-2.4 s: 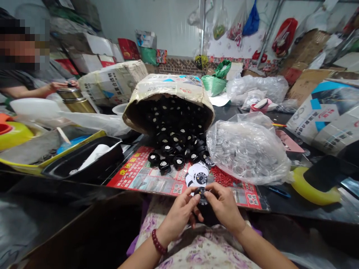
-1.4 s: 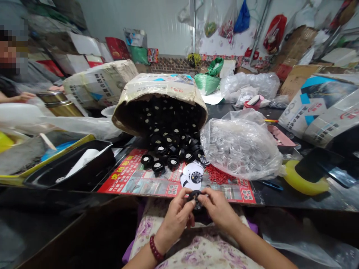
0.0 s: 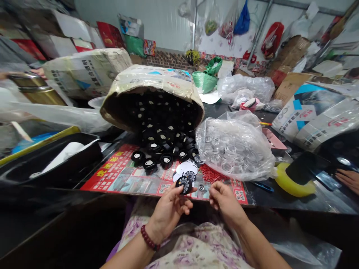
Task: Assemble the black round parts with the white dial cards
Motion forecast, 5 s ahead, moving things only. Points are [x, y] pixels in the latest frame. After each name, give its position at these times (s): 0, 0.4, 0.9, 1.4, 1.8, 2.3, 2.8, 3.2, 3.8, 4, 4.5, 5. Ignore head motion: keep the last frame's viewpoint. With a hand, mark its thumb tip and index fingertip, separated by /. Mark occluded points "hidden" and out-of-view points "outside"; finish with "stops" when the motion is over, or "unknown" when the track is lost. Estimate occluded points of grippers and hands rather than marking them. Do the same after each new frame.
black round part with dial: [183, 185] [180, 189] [191, 193] [193, 194] [192, 197] [195, 197] [196, 196] [191, 198] [195, 204] [196, 208] [190, 202] hidden
left hand: [185, 187]/[187, 185] [181, 190]/[184, 193] [195, 198]/[193, 185] [195, 196]/[195, 188] [194, 196]/[195, 188] [196, 194]/[198, 195] [194, 191]/[197, 192] [199, 200]/[195, 195] [200, 207]/[201, 196] [200, 208]/[202, 200] [192, 203]/[195, 195] [104, 185]/[100, 195]
right hand: [210, 186]/[211, 193] [192, 198]/[193, 199] [199, 197]/[194, 202] [196, 199]/[197, 188] [193, 198]/[198, 188] [199, 196]/[196, 198] [242, 173]/[235, 170] [256, 167]/[251, 164] [200, 200]/[194, 193] [199, 201]/[196, 201] [191, 208]/[188, 195] [191, 179]/[189, 175]

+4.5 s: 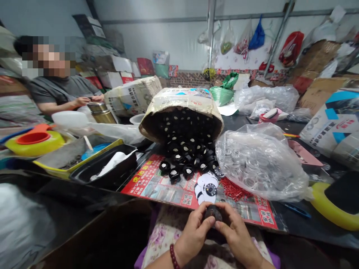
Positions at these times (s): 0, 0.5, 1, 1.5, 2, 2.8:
black round part: [164, 167] [164, 167] [161, 168] [200, 200] [203, 204] [204, 208]
round printed dial card: [210, 190] [209, 189] [207, 193] [203, 198] [205, 203] [206, 207]
left hand: [215, 218]/[218, 209] [141, 191]/[138, 200] [161, 163]/[162, 168] [198, 197]/[198, 191] [205, 201]/[205, 198] [207, 206]/[204, 203]
right hand: [215, 223]/[211, 208] [212, 192]/[210, 187] [221, 203]/[221, 208] [206, 194]/[206, 197] [206, 197]/[209, 203] [209, 204]/[212, 211]

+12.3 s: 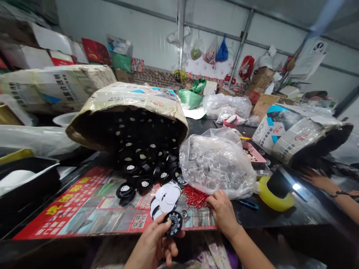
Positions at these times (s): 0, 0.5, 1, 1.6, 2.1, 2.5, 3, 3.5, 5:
black round part: [173, 223] [175, 222] [177, 222] [178, 227] [180, 230] [179, 228] [181, 228] [172, 227] [181, 244]
round printed dial card: [174, 223] [176, 221] [178, 220] [179, 224] [180, 228] [180, 226] [181, 225] [172, 226] [182, 242]

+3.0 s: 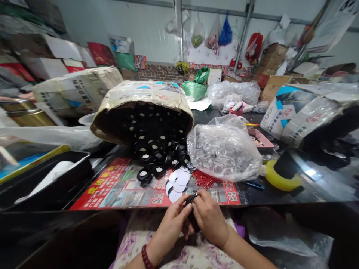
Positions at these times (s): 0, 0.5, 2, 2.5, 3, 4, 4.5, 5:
black round part: [191, 203] [184, 203] [192, 214] hidden hidden hidden hidden hidden
round printed dial card: [191, 201] [184, 202] [192, 213] hidden hidden hidden hidden hidden
left hand: [195, 203]/[193, 195] [190, 200]/[188, 195] [197, 219]/[199, 210] unknown
right hand: [196, 203]/[191, 207] [225, 171]/[221, 171] [196, 213]/[192, 207] [202, 214]/[199, 213] [204, 197]/[200, 201] [206, 176]/[203, 179] [245, 183]/[245, 181] [246, 194]/[243, 189]

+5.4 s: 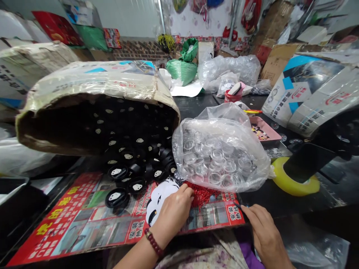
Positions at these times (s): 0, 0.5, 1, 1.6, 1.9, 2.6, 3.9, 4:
small black snips: [242, 206] [242, 206] [239, 219] [216, 233] [216, 232] [214, 232] [216, 237] [216, 237]
left hand: [191, 195]/[194, 198] [195, 192]/[199, 192] [192, 186]/[196, 187] [188, 216]/[194, 210] [188, 205]/[197, 196] [188, 204]/[192, 198] [190, 195]/[191, 198] [191, 194]/[191, 198]
right hand: [254, 221]/[241, 207] [248, 211]/[241, 205] [240, 210]/[232, 211] [220, 236]/[210, 229] [216, 238]/[209, 230] [215, 237]/[208, 230] [211, 242]/[206, 239] [211, 241]/[206, 240]

